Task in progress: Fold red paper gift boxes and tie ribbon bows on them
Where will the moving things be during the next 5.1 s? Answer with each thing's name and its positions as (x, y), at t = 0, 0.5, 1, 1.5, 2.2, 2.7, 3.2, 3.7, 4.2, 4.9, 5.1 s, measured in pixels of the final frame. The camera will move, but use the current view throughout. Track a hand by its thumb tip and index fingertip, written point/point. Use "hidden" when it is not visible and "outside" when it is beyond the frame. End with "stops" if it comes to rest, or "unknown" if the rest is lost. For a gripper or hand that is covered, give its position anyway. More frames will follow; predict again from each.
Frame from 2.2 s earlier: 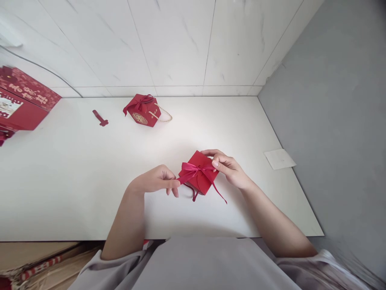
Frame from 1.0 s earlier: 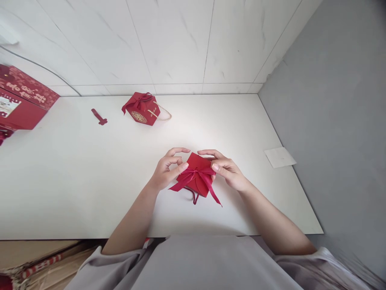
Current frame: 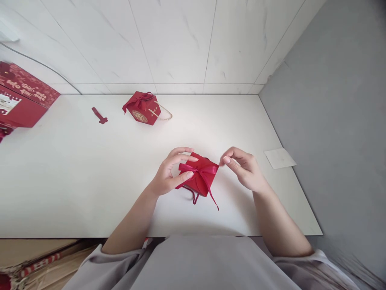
square red gift box with satin ribbon bow: (198, 174) (197, 172) (192, 171) stops
left hand: (192, 172)/(196, 162) (191, 169)/(195, 168) (185, 168)/(189, 167) (185, 170)/(188, 167) (178, 163)/(178, 159) (181, 167)/(177, 165) (178, 161)/(176, 165) (180, 162)/(173, 168) (179, 162)/(176, 169) (182, 170)/(177, 168) (183, 169)/(177, 173)
right hand: (223, 160)/(222, 166) (207, 196)/(205, 203) (199, 193)/(200, 201) (201, 193)/(203, 200) (209, 188)/(209, 192) (217, 159)/(211, 157) (203, 169)/(203, 168) (205, 165)/(207, 174) stops

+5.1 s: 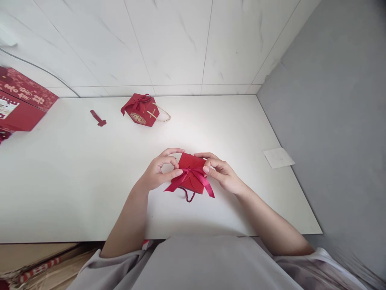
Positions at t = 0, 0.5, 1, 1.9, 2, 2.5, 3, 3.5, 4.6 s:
left hand: (182, 170)/(176, 174) (183, 170)/(174, 177) (182, 165)/(175, 175) (182, 166)/(173, 175) (183, 166)/(174, 175) (184, 166)/(175, 175) (184, 166)/(176, 176) (186, 164)/(174, 175) (188, 164)/(174, 175)
right hand: (204, 167)/(205, 177) (204, 168)/(205, 178) (204, 168)/(204, 179) (205, 169)/(207, 179) (206, 168)/(206, 175) (200, 186)/(208, 180) (205, 174)/(205, 176) (205, 168)/(211, 180) (204, 170)/(209, 179)

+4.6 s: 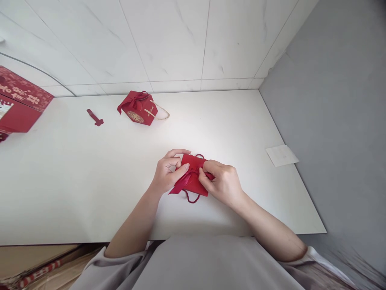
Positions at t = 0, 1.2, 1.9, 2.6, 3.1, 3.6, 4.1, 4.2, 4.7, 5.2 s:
left hand: (188, 165)/(174, 176) (191, 169)/(177, 177) (188, 163)/(176, 177) (186, 162)/(176, 176) (186, 161)/(178, 175) (187, 162)/(177, 175) (187, 163)/(178, 174) (187, 164)/(181, 172) (174, 175)/(170, 192) (182, 173)/(182, 181)
right hand: (204, 171)/(209, 180) (202, 173)/(206, 178) (201, 184)/(211, 179) (208, 181)/(218, 179) (214, 181)/(217, 182) (208, 180)/(220, 198) (216, 189)/(226, 199) (220, 180)/(224, 186) (212, 163)/(207, 172) (211, 166)/(211, 178)

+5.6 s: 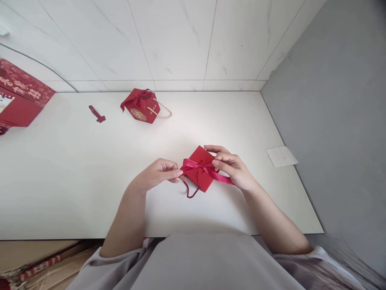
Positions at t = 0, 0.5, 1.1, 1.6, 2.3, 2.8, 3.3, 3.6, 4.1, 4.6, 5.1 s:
square red gift box with satin ribbon bow: (200, 168) (201, 170) (202, 178) (202, 174) (194, 168) (193, 171) stops
left hand: (184, 171)/(178, 181) (182, 177)/(173, 183) (184, 177)/(175, 185) (190, 171)/(189, 172) (184, 157)/(179, 169) (192, 169)/(178, 169) (191, 169)/(179, 169) (191, 168)/(178, 169) (192, 168)/(180, 169) (189, 174)/(183, 171) (186, 164)/(178, 176)
right hand: (213, 161)/(216, 172) (212, 161)/(218, 172) (212, 160)/(214, 172) (190, 213)/(192, 204) (196, 195)/(185, 194) (207, 192)/(199, 195) (222, 163)/(219, 165) (213, 183)/(220, 193) (201, 211)/(214, 216) (220, 165)/(220, 171) (204, 167)/(204, 175)

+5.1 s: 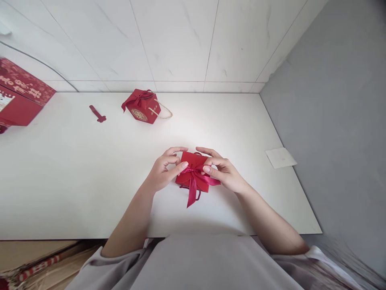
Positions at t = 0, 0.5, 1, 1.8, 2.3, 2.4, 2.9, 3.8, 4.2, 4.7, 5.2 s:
square red gift box with satin ribbon bow: (194, 172) (195, 172) (195, 172) (197, 172) (197, 172) (197, 172) (197, 172) (196, 165) (198, 158) (206, 163) (205, 165)
left hand: (187, 164)/(179, 175) (187, 165)/(175, 176) (187, 165)/(174, 176) (190, 166)/(191, 164) (191, 170)/(193, 172) (192, 170)/(194, 170) (191, 169)/(194, 172) (183, 179)/(169, 196) (188, 169)/(190, 176) (192, 166)/(193, 177) (191, 168)/(193, 178)
right hand: (204, 167)/(205, 175) (207, 166)/(210, 177) (208, 166)/(213, 176) (218, 157)/(219, 165) (213, 189)/(218, 199) (211, 194)/(216, 209) (211, 205)/(216, 217) (220, 157)/(214, 157) (213, 161)/(214, 167) (214, 163)/(214, 169) (218, 159)/(222, 170)

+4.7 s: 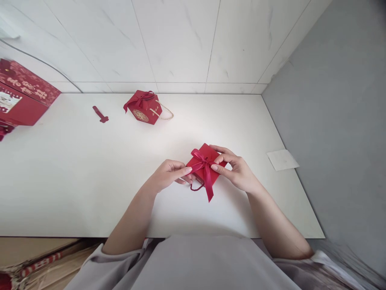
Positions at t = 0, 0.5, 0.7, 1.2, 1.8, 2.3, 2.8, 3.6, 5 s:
square red gift box with satin ribbon bow: (206, 164) (205, 166) (205, 167) (206, 167) (212, 169) (214, 172) (212, 172) (200, 172) (192, 174)
left hand: (192, 167)/(193, 178) (191, 169)/(193, 179) (191, 170)/(191, 180) (191, 170)/(190, 180) (197, 177)/(195, 184) (199, 182)/(195, 190) (188, 160)/(183, 172) (188, 161)/(186, 172) (189, 167)/(175, 175)
right hand: (214, 164)/(214, 170) (218, 160)/(222, 172) (218, 160)/(222, 172) (216, 164)/(222, 171) (221, 156)/(228, 169) (223, 155)/(232, 170) (220, 159)/(219, 172) (196, 198)/(189, 196) (211, 162)/(202, 167)

